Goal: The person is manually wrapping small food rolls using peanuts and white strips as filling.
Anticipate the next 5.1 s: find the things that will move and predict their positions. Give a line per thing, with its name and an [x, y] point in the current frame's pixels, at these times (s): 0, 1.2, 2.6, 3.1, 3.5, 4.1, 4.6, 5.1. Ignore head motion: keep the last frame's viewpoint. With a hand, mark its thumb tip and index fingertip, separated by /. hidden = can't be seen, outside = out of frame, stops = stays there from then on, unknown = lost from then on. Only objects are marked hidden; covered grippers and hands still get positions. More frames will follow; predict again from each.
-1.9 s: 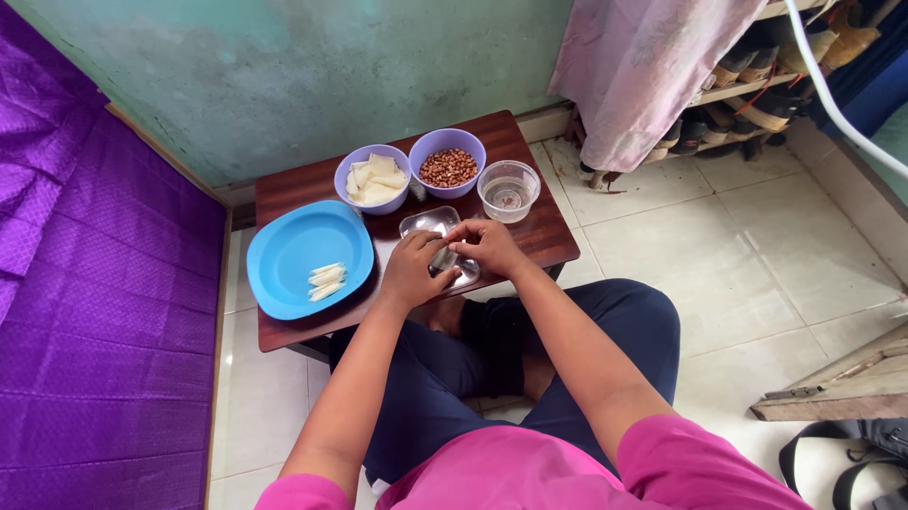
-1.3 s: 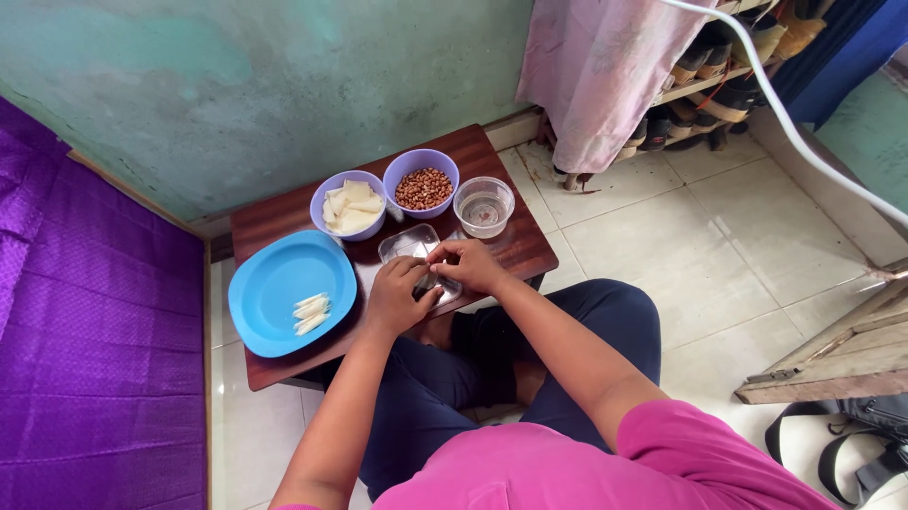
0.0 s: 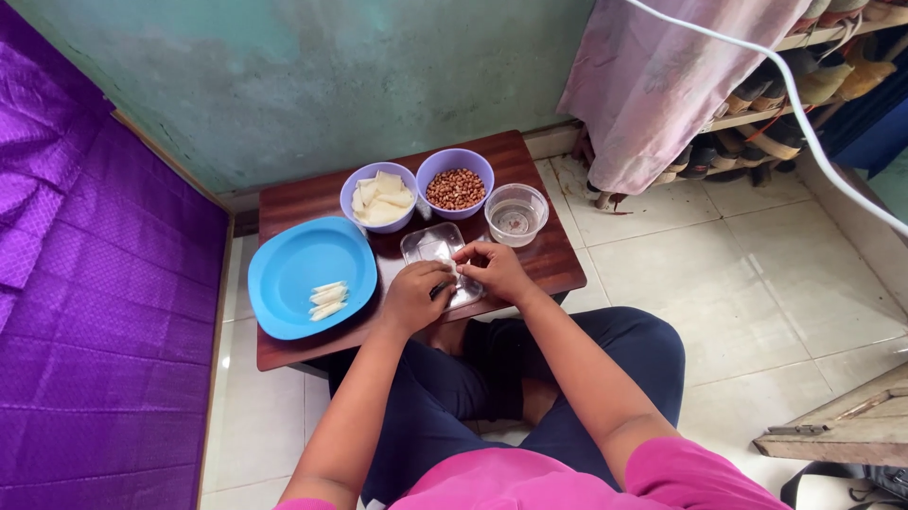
left hand: [453, 288]/[454, 279] [444, 277]/[443, 275] [445, 278]/[445, 278] [444, 278]/[444, 277] [442, 277]/[443, 277] [442, 275]/[445, 275] stops
right hand: [458, 271]/[455, 261] [456, 279]/[453, 267] [452, 285]/[449, 271] [452, 284]/[448, 272] [451, 282]/[449, 272] [452, 282]/[449, 273] [454, 291]/[450, 274] [455, 282]/[452, 272]

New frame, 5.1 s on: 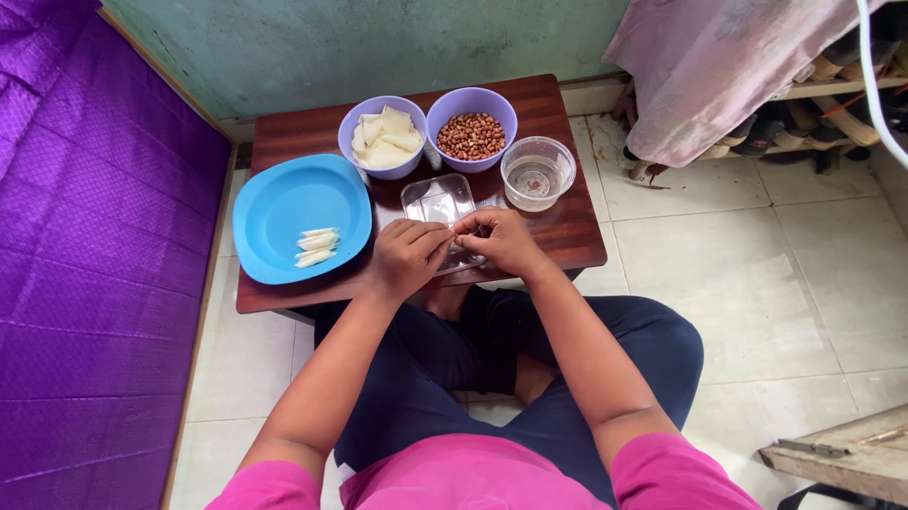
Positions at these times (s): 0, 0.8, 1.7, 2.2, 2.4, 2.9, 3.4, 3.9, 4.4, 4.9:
white pastry wrapper: [453, 238] [469, 227] [495, 244] [495, 246] [494, 244] [490, 245] [484, 245] stops
left hand: [447, 232]/[449, 234] [470, 229]/[467, 217] [488, 249]/[483, 228] [481, 244]/[477, 229] [478, 245]/[474, 229] [486, 253]/[482, 231] [487, 250]/[482, 231] [486, 247]/[485, 234] [487, 251]/[483, 236] [484, 255]/[480, 238]
right hand: [457, 245]/[455, 234] [471, 222]/[468, 215] [498, 245]/[493, 198] [494, 253]/[492, 213] [492, 256]/[488, 218] [485, 254]/[485, 221] stops

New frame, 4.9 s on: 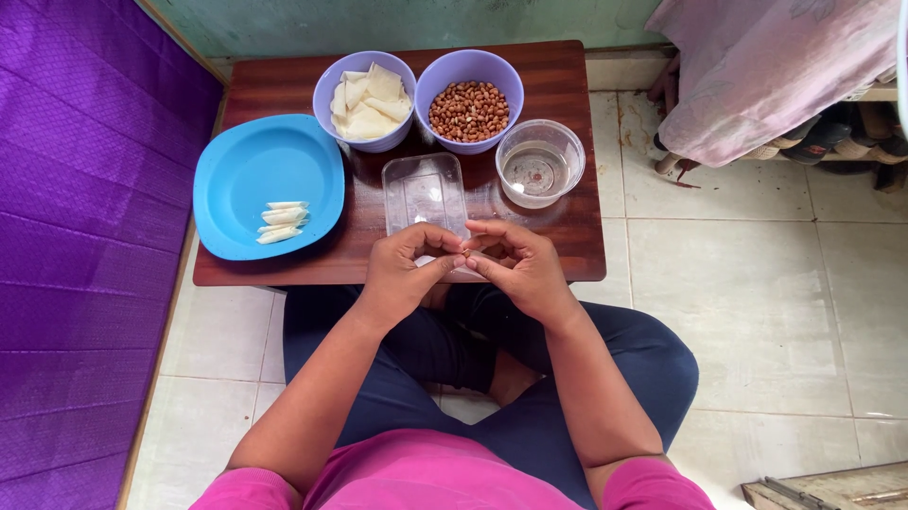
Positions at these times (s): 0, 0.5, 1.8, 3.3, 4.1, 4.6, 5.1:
left hand: [463, 263]/[460, 243] [458, 246]/[459, 231] [466, 258]/[457, 244] [465, 268]/[463, 250] [463, 260]/[456, 232] [463, 260]/[460, 231] [473, 258]/[468, 237]

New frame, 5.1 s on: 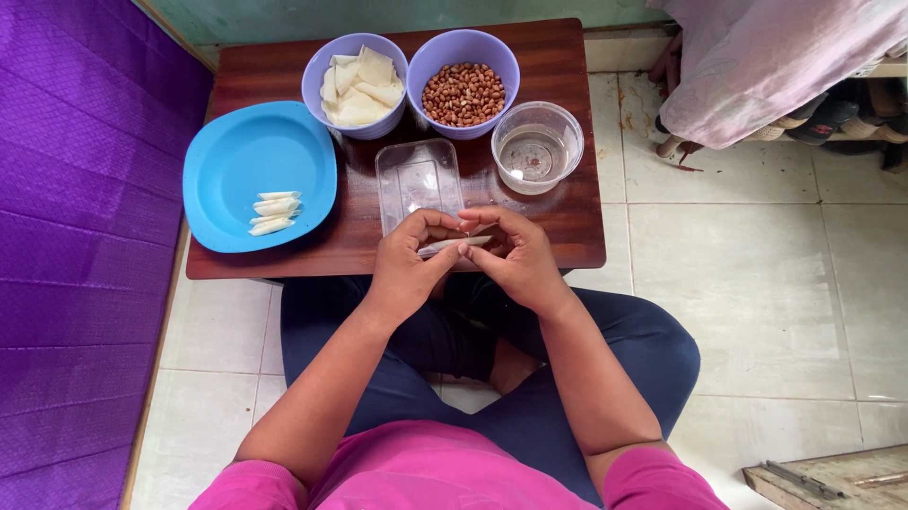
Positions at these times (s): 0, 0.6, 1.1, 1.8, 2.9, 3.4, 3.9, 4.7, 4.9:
white pastry wrapper: [454, 245] [452, 241] [453, 244] [455, 243] [454, 245] [458, 244] [460, 246] [458, 259] [457, 266]
left hand: [469, 248]/[463, 226] [465, 248]/[456, 231] [464, 251]/[460, 236] [465, 255]/[459, 227] [464, 251]/[454, 227] [453, 238]/[448, 216] [457, 249]/[446, 215] [461, 266]/[448, 230] [459, 275]/[446, 240]
right hand: [457, 250]/[460, 213] [463, 250]/[461, 206] [460, 252]/[462, 207] [460, 249]/[464, 212] [458, 250]/[462, 214] [462, 251]/[466, 218] [459, 256]/[462, 208] [463, 268]/[460, 220] [460, 280]/[458, 234]

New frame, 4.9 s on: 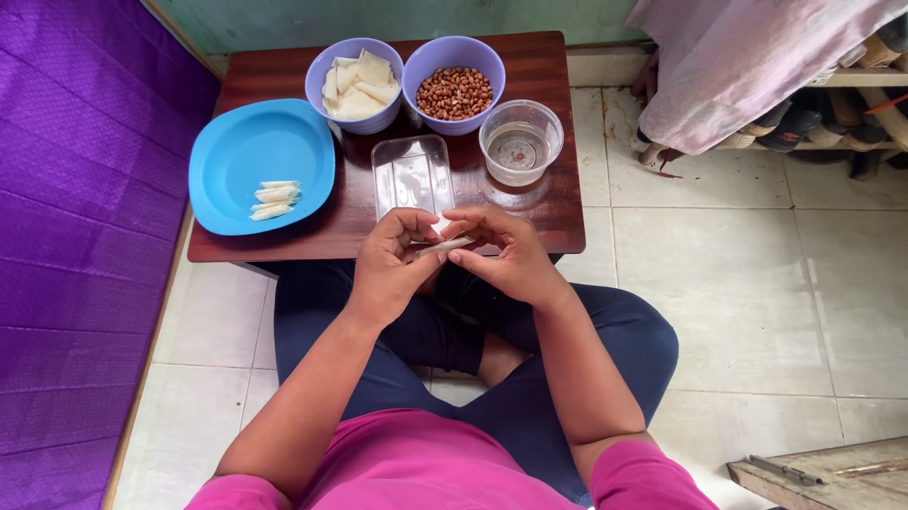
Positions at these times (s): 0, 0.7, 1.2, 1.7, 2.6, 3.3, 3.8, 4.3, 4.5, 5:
white pastry wrapper: [445, 246] [400, 270] [386, 308] [376, 319] [329, 254] [260, 138] [233, 146] [252, 154] [255, 158] [262, 162]
left hand: [447, 257]/[436, 224] [402, 285]/[380, 261] [384, 323]/[356, 317] [363, 334]/[349, 334] [320, 264]/[304, 237] [244, 192]/[228, 172] [229, 160]/[223, 142] [245, 173]/[247, 153] [249, 176]/[253, 154] [254, 174]/[261, 161]
right hand: [448, 257]/[446, 215] [422, 292]/[441, 243] [402, 316]/[418, 288] [384, 317]/[402, 299] [329, 265]/[341, 245] [269, 153]/[262, 142] [259, 152]/[253, 150] [271, 155]/[266, 157] [273, 156]/[268, 160] [280, 161]/[273, 165]

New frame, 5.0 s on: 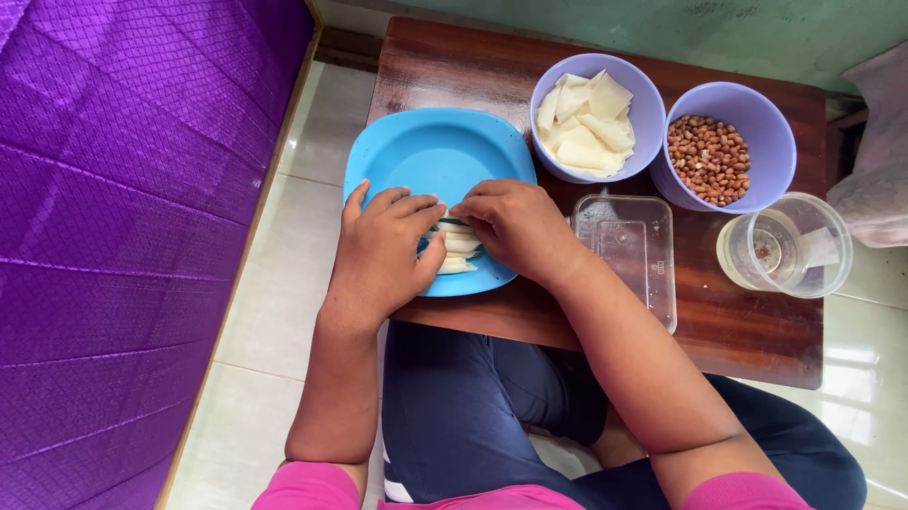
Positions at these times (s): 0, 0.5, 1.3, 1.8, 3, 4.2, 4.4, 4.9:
white pastry wrapper: [448, 215] [455, 216] [457, 213] [458, 212] [461, 212] [464, 241] stops
left hand: [439, 233]/[443, 211] [444, 237]/[447, 213] [442, 242]/[447, 212] [435, 246]/[448, 206] [438, 228]/[450, 199] [601, 318]/[627, 268] [656, 346]/[662, 280] [644, 341]/[628, 297]
right hand: [472, 218]/[461, 223] [477, 217]/[465, 219] [475, 212]/[462, 208] [470, 240]/[456, 202] [453, 221]/[468, 195] [635, 320]/[654, 334] [663, 343]/[676, 322] [639, 342]/[668, 296]

